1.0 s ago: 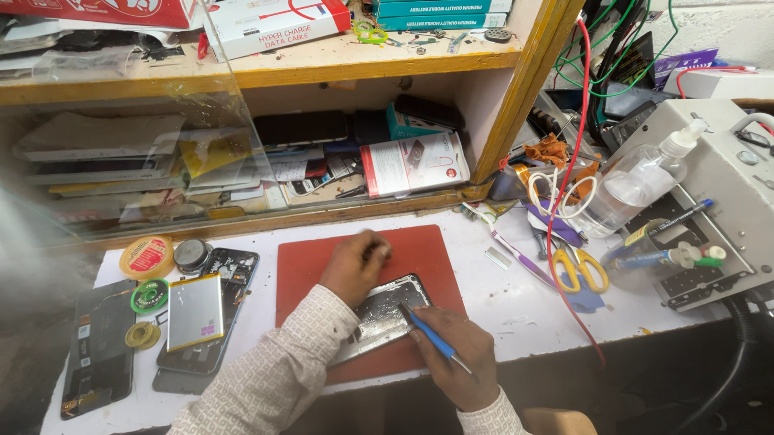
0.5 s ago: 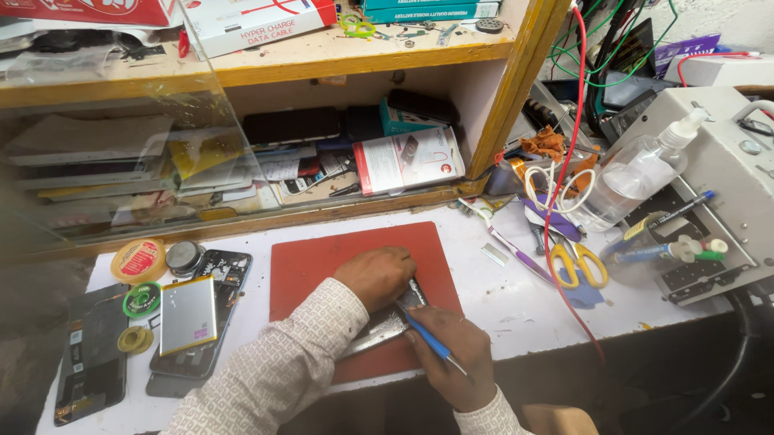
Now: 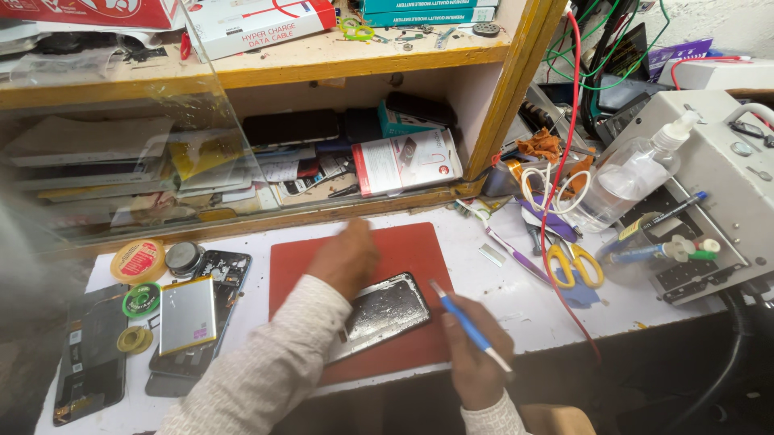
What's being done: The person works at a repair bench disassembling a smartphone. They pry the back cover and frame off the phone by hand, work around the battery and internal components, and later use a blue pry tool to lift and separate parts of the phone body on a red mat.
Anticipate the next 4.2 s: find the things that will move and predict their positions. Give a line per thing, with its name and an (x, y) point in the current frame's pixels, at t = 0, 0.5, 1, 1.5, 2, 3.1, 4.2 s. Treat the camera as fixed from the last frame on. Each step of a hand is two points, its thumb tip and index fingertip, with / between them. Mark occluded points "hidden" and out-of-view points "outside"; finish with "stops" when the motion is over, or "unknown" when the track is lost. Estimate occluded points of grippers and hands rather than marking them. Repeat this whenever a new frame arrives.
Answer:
opened smartphone body: (373, 318) (373, 318) (389, 314) (388, 269) (401, 272) (396, 273) (405, 272)
blue pry tool: (469, 326) (498, 321) (494, 312) (453, 281) (431, 255) (424, 266) (444, 246)
left hand: (362, 245)/(357, 244) (355, 426)/(350, 399) (414, 304)/(395, 274) (361, 224)/(357, 219) (347, 213)/(407, 205) (346, 220)/(413, 211) (347, 221)/(408, 210)
right hand: (449, 315)/(452, 297) (480, 309)/(482, 290) (477, 302)/(476, 284) (429, 270)/(431, 248) (410, 248)/(413, 230) (403, 256)/(406, 235) (411, 246)/(416, 232)

